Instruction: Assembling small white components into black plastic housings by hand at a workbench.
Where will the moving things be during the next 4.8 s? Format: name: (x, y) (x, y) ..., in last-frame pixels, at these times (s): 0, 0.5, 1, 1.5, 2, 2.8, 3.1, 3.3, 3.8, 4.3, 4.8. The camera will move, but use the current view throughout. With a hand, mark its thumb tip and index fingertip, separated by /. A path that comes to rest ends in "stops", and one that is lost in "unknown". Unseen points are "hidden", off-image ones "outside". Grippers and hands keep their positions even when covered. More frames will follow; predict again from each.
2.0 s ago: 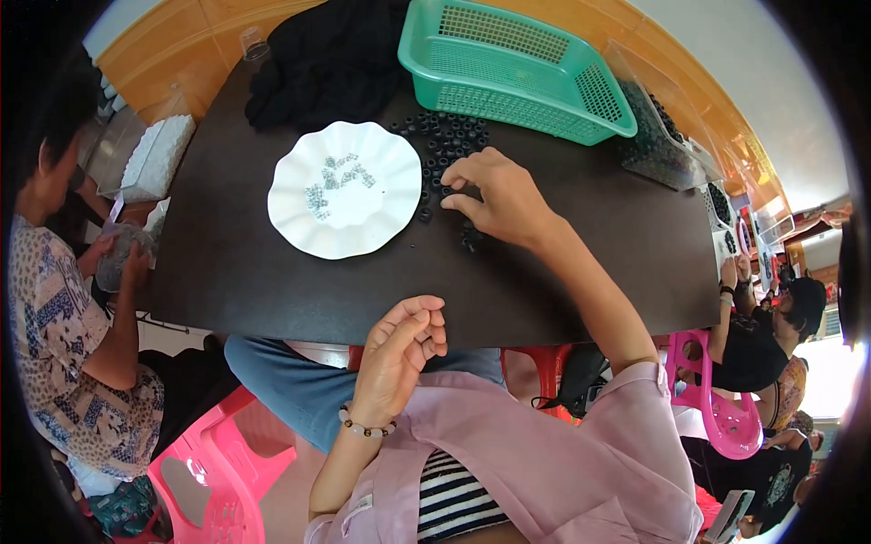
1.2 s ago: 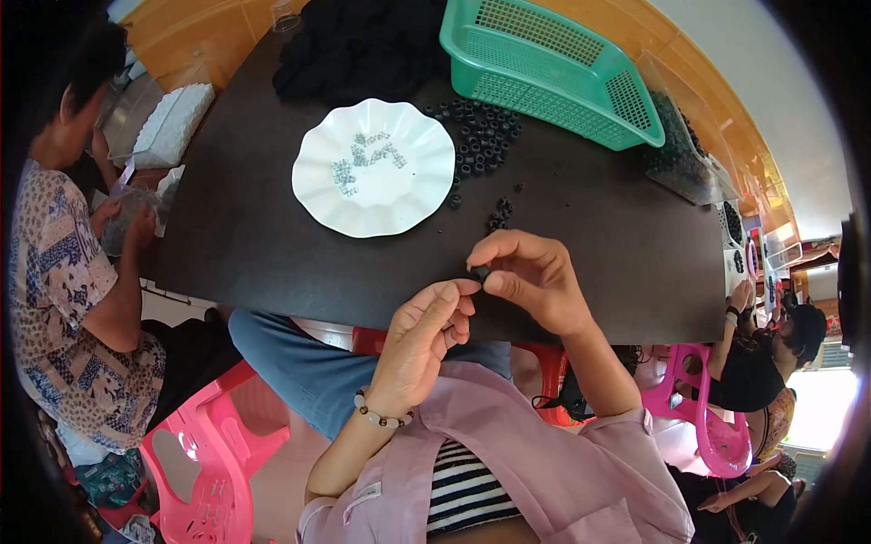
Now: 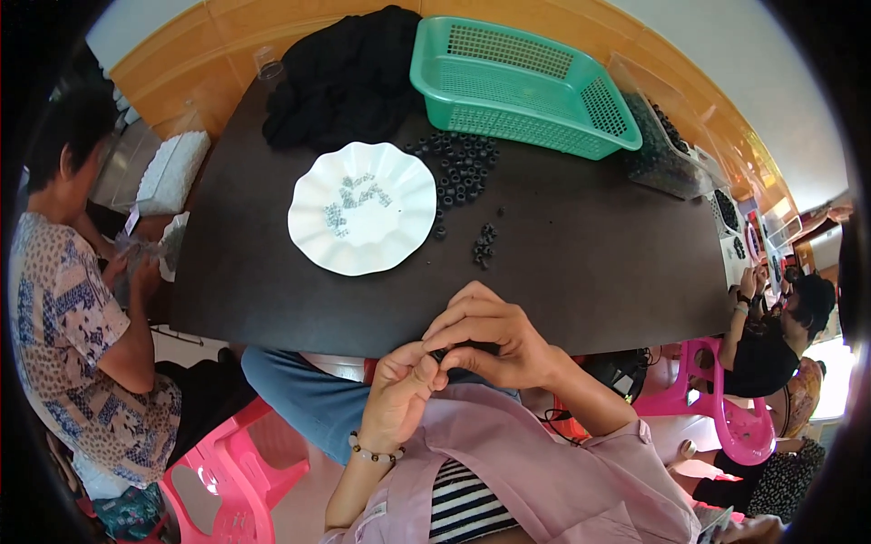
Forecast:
black round plastic housing: (438, 355) (413, 330) (391, 324) (387, 315) (386, 315) (391, 304) (393, 305) (392, 305) (397, 308) (402, 311) (406, 308)
small silver spring: hidden hidden hidden hidden hidden (389, 299) (392, 302) (392, 301) (398, 306) (403, 311) (407, 308)
left hand: (423, 358)/(441, 345) (401, 335)/(422, 327) (379, 325)/(402, 320) (373, 316)/(397, 315) (372, 315)/(395, 314) (380, 304)/(394, 313) (382, 305)/(396, 317) (381, 304)/(395, 316) (384, 309)/(402, 307) (387, 310)/(410, 311) (391, 307)/(415, 307)
right hand: (446, 366)/(435, 346) (430, 313)/(421, 293) (395, 172)/(388, 166) (380, 176)/(377, 170) (380, 175)/(378, 168) (400, 305)/(391, 290) (404, 309)/(393, 293) (403, 307)/(392, 294) (404, 324)/(391, 303) (505, 222)/(506, 211) (497, 197)/(498, 189)

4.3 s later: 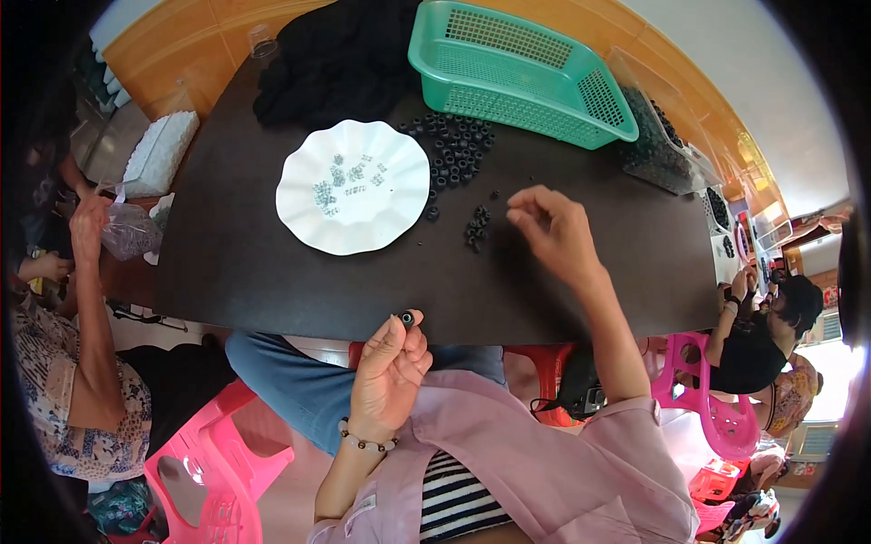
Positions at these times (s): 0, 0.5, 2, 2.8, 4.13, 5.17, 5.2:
black round plastic housing: (406, 318) (409, 315) (413, 335) (418, 338) (410, 352) (387, 341) (388, 341)
small silver spring: (407, 318) (411, 315) (414, 334) hidden hidden hidden hidden
small black plastic insert: (494, 196) (497, 186) (436, 320) (432, 332) (426, 348) (405, 338) (406, 338)
left hand: (388, 317)/(414, 318) (392, 314)/(420, 313) (396, 340)/(424, 332) (405, 346)/(423, 335) (417, 360)/(411, 345) (387, 353)/(383, 333) (388, 353)/(384, 333)
right hand: (514, 218)/(515, 206) (505, 190)/(505, 181) (438, 329)/(434, 313) (435, 338)/(429, 328) (423, 347)/(402, 338) (415, 331)/(375, 327) (415, 333)/(375, 327)

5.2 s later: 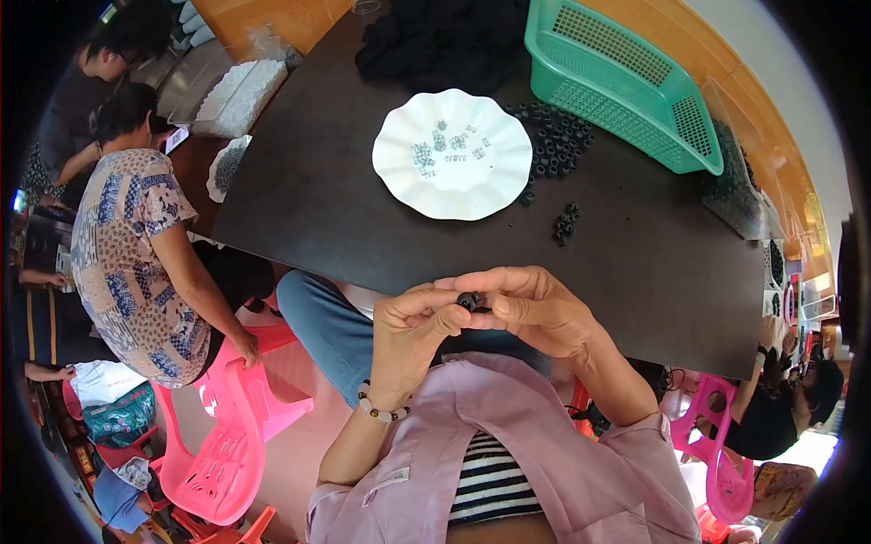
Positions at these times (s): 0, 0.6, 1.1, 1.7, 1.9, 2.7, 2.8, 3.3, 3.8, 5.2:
black round plastic housing: (467, 301) (490, 300) hidden hidden hidden hidden hidden hidden hidden hidden
black round plastic housing: hidden hidden hidden hidden hidden (542, 251) (537, 267) (516, 292) (513, 303) (474, 316)
left hand: (464, 312)/(463, 293) (472, 295)/(487, 303) (494, 277)/(513, 273) (496, 282)/(513, 283) (491, 285)/(509, 284) (500, 278)/(525, 282) (502, 276)/(529, 284) (497, 291)/(518, 296) (491, 302)/(508, 300) (463, 318)/(486, 313)
right hand: (496, 298)/(458, 285) (485, 320)/(476, 293) (721, 166)/(723, 160) (683, 161)/(685, 156) (570, 192)/(578, 177) (546, 267)/(544, 236) (543, 282)/(541, 254) (517, 310)/(515, 275) (521, 314)/(509, 285) (699, 540)/outside

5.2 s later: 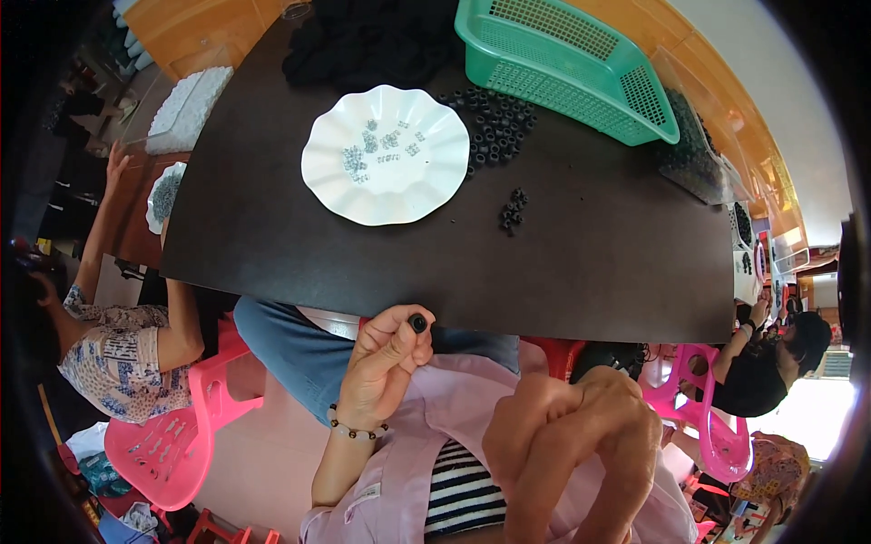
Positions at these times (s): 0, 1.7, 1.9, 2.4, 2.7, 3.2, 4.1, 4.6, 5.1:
black round plastic housing: (416, 322) (408, 273) (414, 271) (426, 288) (432, 289) (427, 293) (429, 296) (433, 295) (445, 298)
small silver spring: hidden (430, 187) (430, 236) (429, 286) (436, 289) (428, 293) (431, 296) (434, 295) (446, 298)
small black plastic insert: hidden hidden hidden hidden hidden hidden (516, 214) (532, 229) (513, 268)
left hand: (405, 326)/(430, 317) (393, 281)/(413, 270) (400, 278)/(422, 266) (411, 296)/(432, 279) (419, 297)/(441, 283) (416, 296)/(434, 291) (416, 299)/(438, 289) (419, 297)/(441, 290) (430, 301)/(450, 294)
right hand: outside (434, 181)/(427, 179) (437, 228)/(432, 220) (441, 288)/(435, 278) (449, 289)/(440, 274) (555, 214)/(552, 204) (524, 221)/(525, 210) (539, 231)/(533, 218) (515, 276)/(515, 254)

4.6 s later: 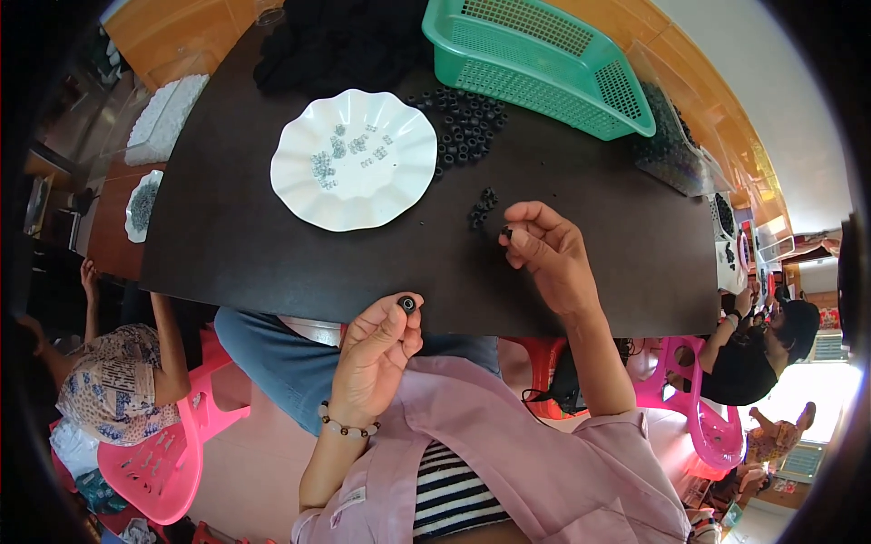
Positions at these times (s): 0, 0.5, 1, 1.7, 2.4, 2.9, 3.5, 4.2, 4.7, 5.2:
black round plastic housing: (407, 305) (419, 307) (427, 316) (427, 323) (425, 327) (424, 329) (417, 328) (429, 366) (434, 341) (460, 278)
small silver spring: (408, 305) (420, 307) (430, 315) hidden hidden hidden hidden hidden hidden hidden
small black plastic insert: (506, 233) (487, 274) (444, 315) (435, 325) (435, 328) (432, 328) (426, 328) hidden hidden hidden
left hand: (392, 308)/(415, 299) (404, 311)/(425, 303) (410, 319)/(433, 312) (411, 330)/(426, 312) (409, 331)/(426, 315) (414, 330)/(425, 321) (401, 327)/(418, 336) (423, 373)/(422, 376) (428, 347)/(432, 353) (444, 280)/(464, 287)
right hand: (513, 234)/(507, 221) (490, 282)/(489, 259) (454, 321)/(453, 303) (443, 332)/(439, 315) (442, 335)/(440, 317) (432, 341)/(410, 321) (430, 342)/(399, 314) (437, 377)/(406, 355) (441, 360)/(414, 333) (476, 284)/(466, 260)

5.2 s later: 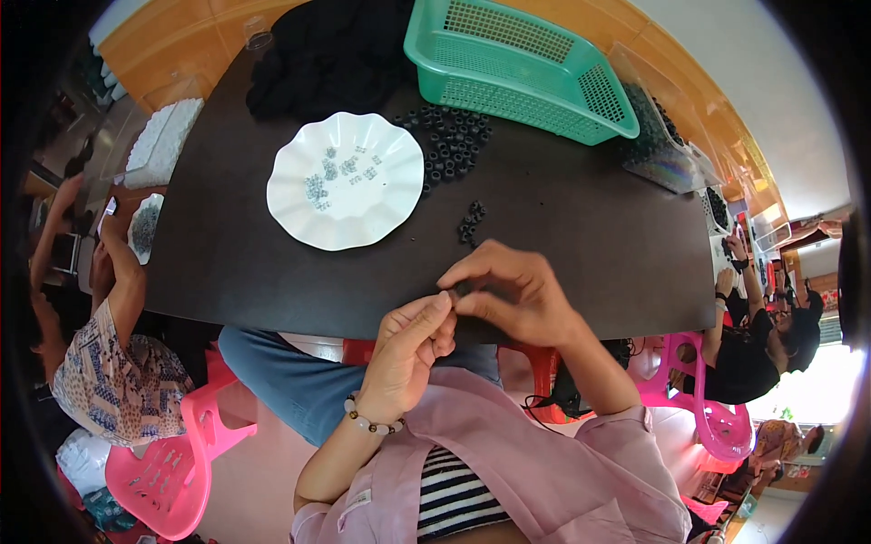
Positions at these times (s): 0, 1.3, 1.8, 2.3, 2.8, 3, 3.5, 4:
black round plastic housing: hidden (469, 164) (470, 235) (440, 312) (422, 314) (430, 325) (446, 362) (432, 352)
left hand: (438, 299)/(458, 303) (428, 313)/(451, 301) (426, 302)/(452, 298) (419, 306)/(446, 309) (401, 300)/(443, 310) (406, 309)/(445, 321) (425, 354)/(449, 362) (416, 355)/(440, 352)
right hand: (469, 300)/(457, 278) (483, 172)/(477, 155) (479, 241)/(469, 221) (448, 324)/(436, 299) (437, 334)/(424, 298) (444, 336)/(432, 315) (457, 368)/(452, 353) (455, 339)/(448, 322)

